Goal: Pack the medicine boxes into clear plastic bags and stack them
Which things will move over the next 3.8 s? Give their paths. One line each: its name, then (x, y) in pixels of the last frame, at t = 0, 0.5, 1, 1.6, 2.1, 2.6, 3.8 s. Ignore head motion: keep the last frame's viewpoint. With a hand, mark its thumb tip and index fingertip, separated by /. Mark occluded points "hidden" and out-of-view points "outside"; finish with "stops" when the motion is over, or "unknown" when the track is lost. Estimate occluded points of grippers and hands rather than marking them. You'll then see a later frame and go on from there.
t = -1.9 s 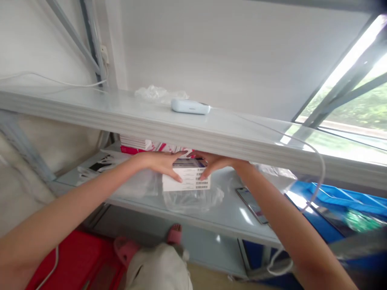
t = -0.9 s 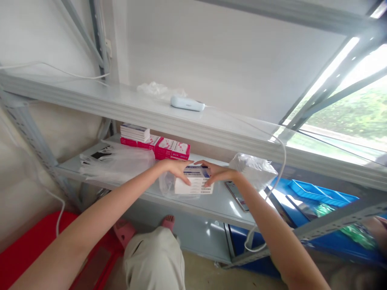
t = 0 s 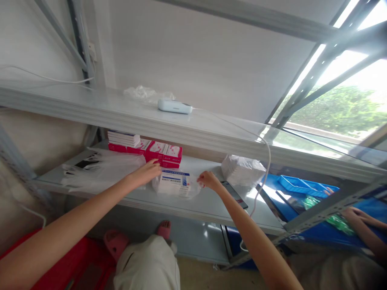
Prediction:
clear plastic bag: (175, 184) (177, 182) (179, 180) (178, 174) (178, 175) (177, 175) (177, 180)
left hand: (155, 174)/(162, 177) (151, 174)/(157, 180) (155, 171)/(162, 161) (171, 154)/(174, 156) (177, 166)/(178, 163) (174, 163)/(176, 166) (180, 173)/(181, 171)
right hand: (200, 181)/(198, 183) (203, 166)/(198, 168) (203, 162)/(198, 165) (189, 165)/(185, 156) (182, 163)/(182, 176) (183, 165)/(178, 176) (185, 173)/(182, 174)

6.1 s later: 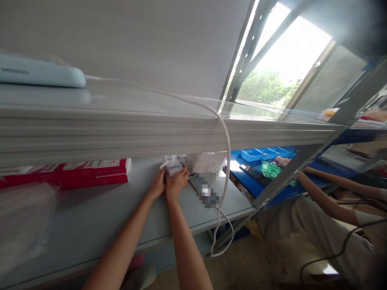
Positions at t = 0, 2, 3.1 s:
stack of white and blue medicine boxes: (175, 165) (187, 162) (186, 162)
clear plastic bag: (175, 164) (187, 161) (185, 161)
left hand: (171, 175)/(170, 167) (180, 185)/(175, 161) outside
right hand: (170, 172)/(187, 165) (179, 165)/(197, 152) (149, 210)/(134, 201)

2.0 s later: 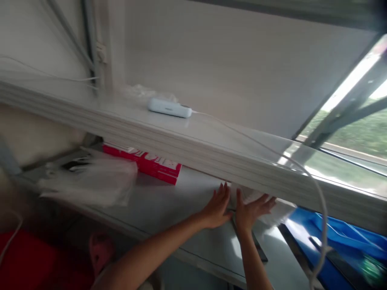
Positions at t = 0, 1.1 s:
left hand: (224, 215)/(226, 188) (80, 231)/(94, 219)
right hand: (229, 194)/(252, 190) (189, 221)/(178, 205)

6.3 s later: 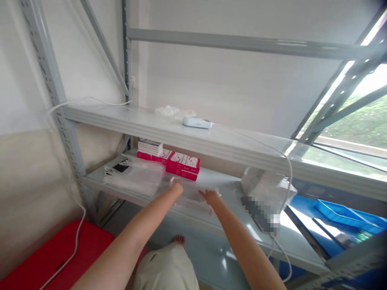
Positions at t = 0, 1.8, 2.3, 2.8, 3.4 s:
stack of white and blue medicine boxes: (150, 147) hidden hidden (192, 181) (189, 187)

